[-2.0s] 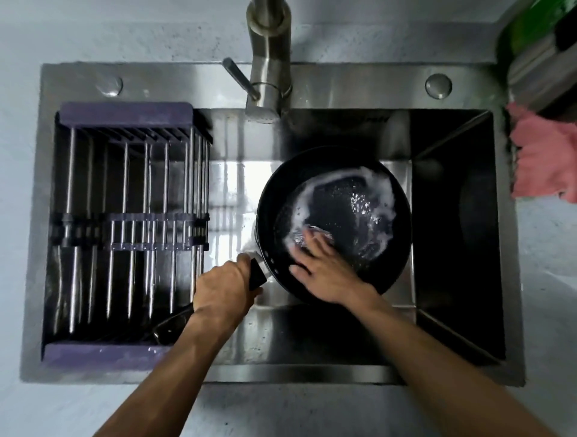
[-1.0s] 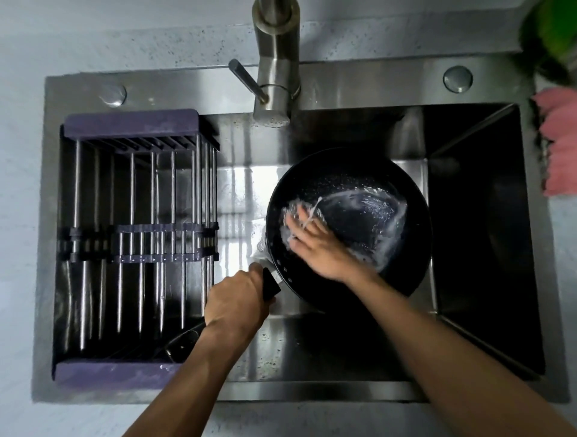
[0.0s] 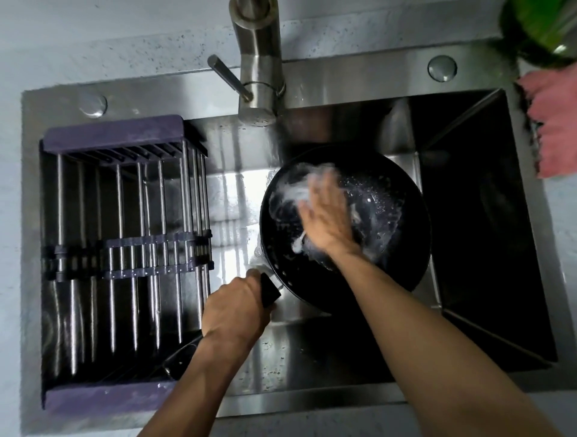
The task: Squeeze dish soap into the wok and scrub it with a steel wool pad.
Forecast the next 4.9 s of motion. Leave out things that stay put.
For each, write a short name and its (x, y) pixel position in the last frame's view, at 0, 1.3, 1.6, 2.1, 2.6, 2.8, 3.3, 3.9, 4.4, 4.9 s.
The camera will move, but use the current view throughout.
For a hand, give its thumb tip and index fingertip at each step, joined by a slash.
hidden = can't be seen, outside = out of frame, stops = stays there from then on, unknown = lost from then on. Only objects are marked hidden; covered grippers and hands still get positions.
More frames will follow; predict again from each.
steel wool pad: (320, 179) (354, 291) (334, 257) (329, 202) (330, 244) (362, 208) (295, 232) (306, 194) (396, 215) (364, 286)
left hand: (275, 295)/(256, 277) (268, 296)/(253, 277) (268, 297)/(253, 278) (270, 294)/(256, 277) (264, 295)/(254, 276) (263, 294)/(254, 276) (266, 294)/(255, 276) (269, 294)/(258, 276) (261, 294)/(254, 278) (259, 294)/(254, 276)
right hand: (299, 201)/(316, 174) (319, 300)/(320, 289) (317, 281)/(322, 261) (312, 230)/(323, 204) (298, 266)/(299, 251) (334, 236)/(342, 212) (286, 242)/(292, 218) (304, 217)/(308, 184) (373, 239)/(385, 210) (334, 303)/(335, 276)

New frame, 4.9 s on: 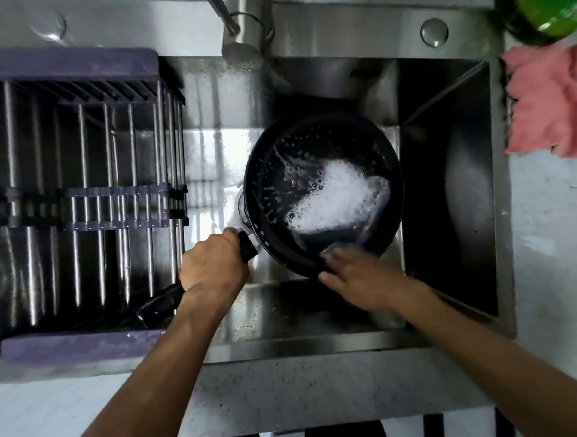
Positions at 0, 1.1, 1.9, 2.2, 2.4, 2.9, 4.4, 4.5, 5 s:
steel wool pad: (339, 252) (292, 208) (268, 188) (292, 149) (324, 145) (318, 226) (283, 153) (338, 133) (340, 237)
right hand: (309, 267)/(312, 243) (278, 234)/(273, 220) (259, 215)/(254, 184) (283, 179)/(287, 146) (278, 168)/(295, 134) (307, 249)/(301, 224) (278, 186)/(282, 145) (315, 172)/(323, 132) (334, 252)/(336, 235)

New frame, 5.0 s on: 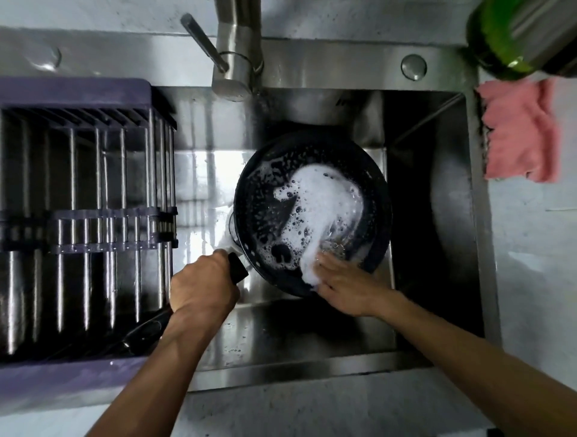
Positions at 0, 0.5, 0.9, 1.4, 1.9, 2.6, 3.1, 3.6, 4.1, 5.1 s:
steel wool pad: (329, 253) (344, 250) (294, 219) (330, 191) (281, 157) (315, 265) (303, 270) (262, 198) (316, 163) (336, 260)
right hand: (323, 269)/(326, 251) (327, 269)/(327, 263) (284, 247)/(280, 218) (306, 204)/(316, 183) (252, 169)/(280, 149) (313, 266)/(316, 257) (312, 273)/(307, 266) (253, 217)/(258, 189) (276, 183)/(289, 156) (322, 269)/(321, 266)

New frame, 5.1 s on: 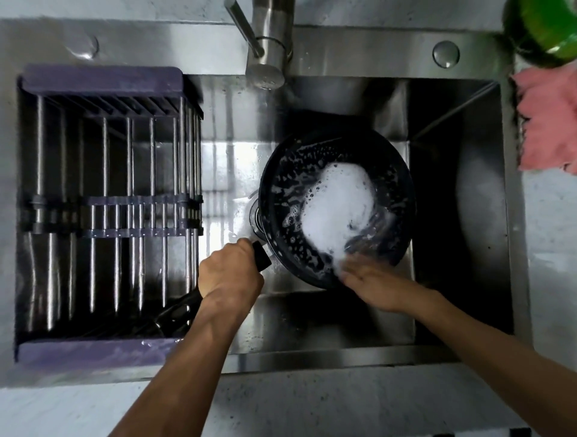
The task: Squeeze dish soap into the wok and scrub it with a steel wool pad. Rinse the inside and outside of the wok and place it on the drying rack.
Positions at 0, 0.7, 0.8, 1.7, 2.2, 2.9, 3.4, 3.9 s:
steel wool pad: (357, 253) (292, 163) (345, 150) (410, 217) (414, 214) (426, 185) (405, 196) (414, 205)
left hand: (245, 265)/(244, 247) (250, 267)/(246, 248) (250, 266)/(245, 247) (447, 116)/(419, 26) (318, 23)/outside outside (409, 153)/(421, 126) (409, 145)/(432, 156)
right hand: (343, 261)/(341, 259) (284, 188)/(289, 156) (325, 175)/(333, 142) (408, 225)/(402, 204) (416, 208)/(422, 186) (431, 160)/(433, 128) (389, 145)/(366, 156) (397, 144)/(373, 147)

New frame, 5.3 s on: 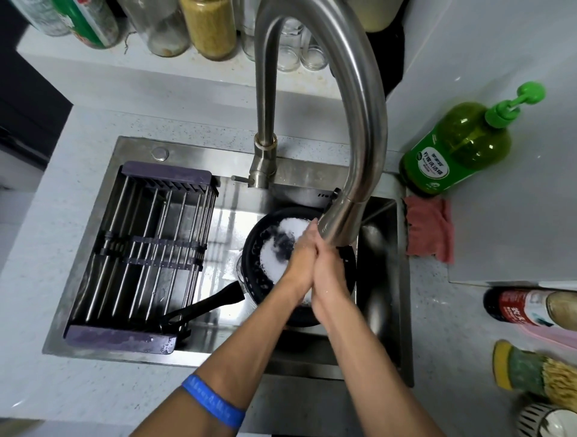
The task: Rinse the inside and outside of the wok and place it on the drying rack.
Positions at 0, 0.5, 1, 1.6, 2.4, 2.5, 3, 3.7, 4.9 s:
steel wool pad: hidden hidden (312, 250) (352, 251) (461, 300) (462, 291) (470, 306) stops
left hand: (323, 236)/(338, 235) (319, 238)/(325, 226) (307, 236)/(315, 237) (322, 245)/(333, 249) (327, 258)/(336, 258) (332, 257)/(343, 257) (309, 216)/(311, 204) (326, 263)/(327, 267) (237, 297)/(230, 275)
right hand: (329, 241)/(339, 231) (315, 231)/(306, 226) (312, 248)/(318, 233) (348, 257)/(351, 243) (488, 311)/(493, 302) (468, 305)/(468, 295) unknown

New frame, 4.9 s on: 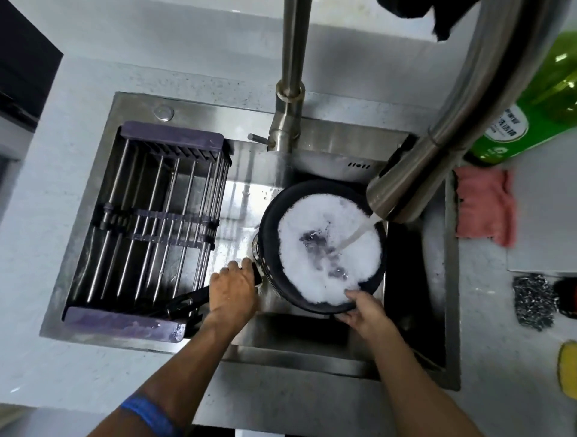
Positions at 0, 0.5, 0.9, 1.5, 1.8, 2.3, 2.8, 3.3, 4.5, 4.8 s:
black wok with handle: (322, 247) (353, 261) (374, 286) (317, 254) (314, 251) stops
steel pull-out faucet spray head: (410, 180) (410, 180) (410, 180) (410, 180) (410, 180) (410, 180) (410, 180) (390, 185) (402, 188) (393, 231)
left hand: (253, 280)/(245, 255) (292, 325)/(266, 318) (284, 352)/(279, 341) (254, 304)/(255, 290) (248, 296)/(247, 282) stops
right hand: (343, 300)/(345, 295) (423, 252)/(439, 246) (446, 246)/(457, 234) (358, 289)/(367, 259) (317, 257)/(331, 237) (300, 235)/(310, 219) (357, 249)/(346, 250) (367, 171)/(377, 185) (385, 195)/(392, 203) (376, 230)/(393, 247)

